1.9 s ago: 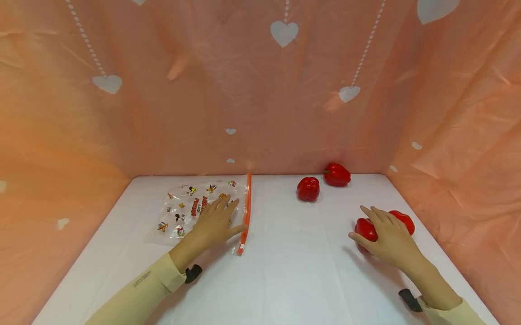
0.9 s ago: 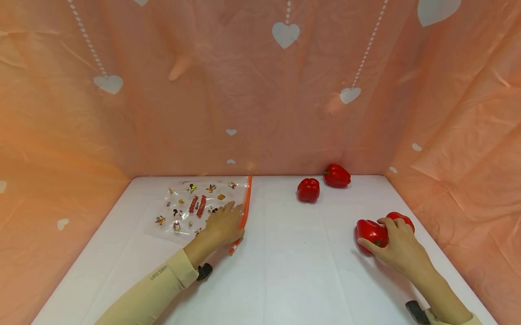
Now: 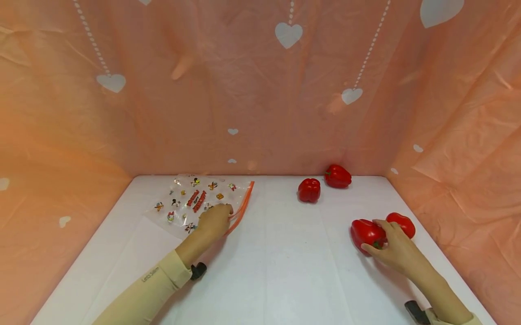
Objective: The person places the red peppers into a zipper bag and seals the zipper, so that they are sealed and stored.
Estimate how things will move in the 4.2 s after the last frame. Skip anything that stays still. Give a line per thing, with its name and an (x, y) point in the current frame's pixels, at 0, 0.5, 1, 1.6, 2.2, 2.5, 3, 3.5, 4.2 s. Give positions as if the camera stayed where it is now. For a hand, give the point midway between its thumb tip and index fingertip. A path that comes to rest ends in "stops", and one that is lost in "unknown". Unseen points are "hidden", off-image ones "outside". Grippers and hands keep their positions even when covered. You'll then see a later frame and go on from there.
red bell pepper: (368, 235) (359, 232) (348, 226) (322, 216) (298, 210) (286, 208) (269, 206) (255, 205) (253, 210)
left hand: (227, 217) (227, 214) (226, 209) (224, 209) (225, 208) (226, 209) (227, 210) stops
right hand: (366, 236) (363, 235) (351, 230) (325, 219) (304, 213) (291, 211) (273, 209) (260, 207) (258, 211)

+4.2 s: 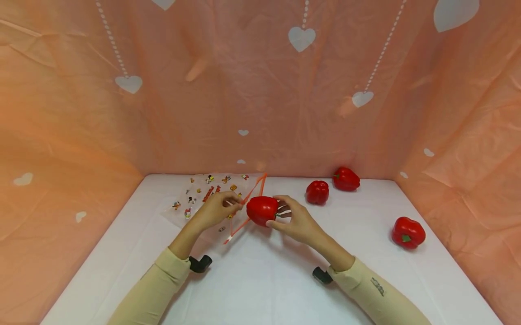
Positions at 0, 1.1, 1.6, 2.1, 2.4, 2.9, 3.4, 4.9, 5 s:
red bell pepper: (262, 210) (261, 213) (255, 209) (255, 208) (255, 207) (249, 212) stops
right hand: (266, 211) (266, 214) (260, 208) (259, 206) (259, 206) (261, 206) (276, 197) (313, 188) (313, 188)

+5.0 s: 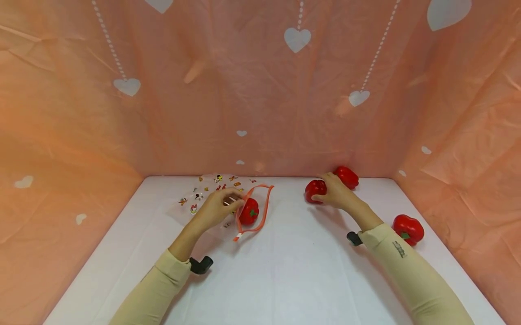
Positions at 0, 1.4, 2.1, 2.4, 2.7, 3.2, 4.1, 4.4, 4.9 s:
red bell pepper: (316, 191) (319, 196) (304, 205) (297, 208) (291, 212) (282, 216) (271, 218) (269, 217) (264, 216)
right hand: (312, 187) (319, 195) (306, 202) (300, 208) (294, 212) (286, 217) (276, 220) (274, 220) (269, 217)

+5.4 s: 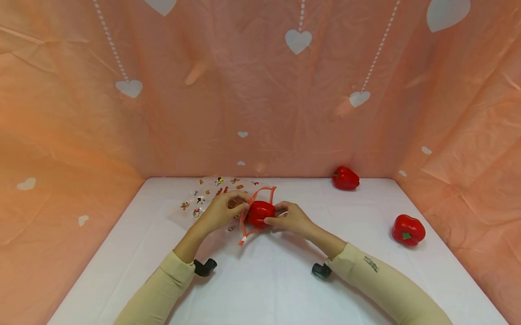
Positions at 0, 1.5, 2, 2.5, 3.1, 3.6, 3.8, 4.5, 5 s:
red bell pepper: (260, 214) (251, 212) (245, 209) (250, 212) stops
right hand: (265, 216) (252, 213) (250, 212) (260, 213) (280, 215) (299, 217) (311, 215) (345, 212) (373, 210)

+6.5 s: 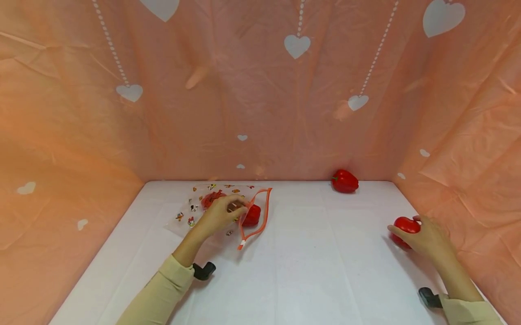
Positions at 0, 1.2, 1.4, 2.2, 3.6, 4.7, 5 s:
red bell pepper: (406, 232) (362, 217) (352, 215) (318, 213) (275, 222) (258, 221) (255, 222)
right hand: (404, 224) (355, 212) (345, 212) (314, 211) (275, 222) (264, 221) (261, 222)

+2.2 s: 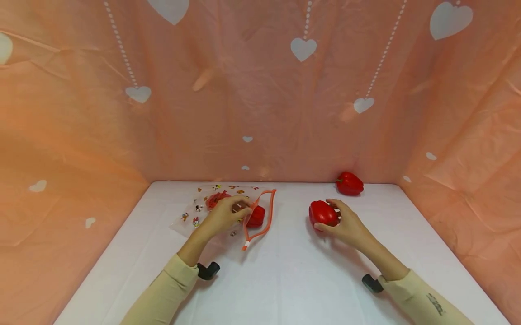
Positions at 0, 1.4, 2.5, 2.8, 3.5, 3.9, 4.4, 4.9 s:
red bell pepper: (254, 217) (254, 217) hidden hidden (239, 220) (237, 221) stops
red bell pepper: (323, 215) (280, 223) (262, 222) (260, 223) (254, 222) (251, 222) (246, 223) (246, 224)
right hand: (318, 213) (280, 223) (268, 222) (265, 224) (258, 223) (256, 222) stops

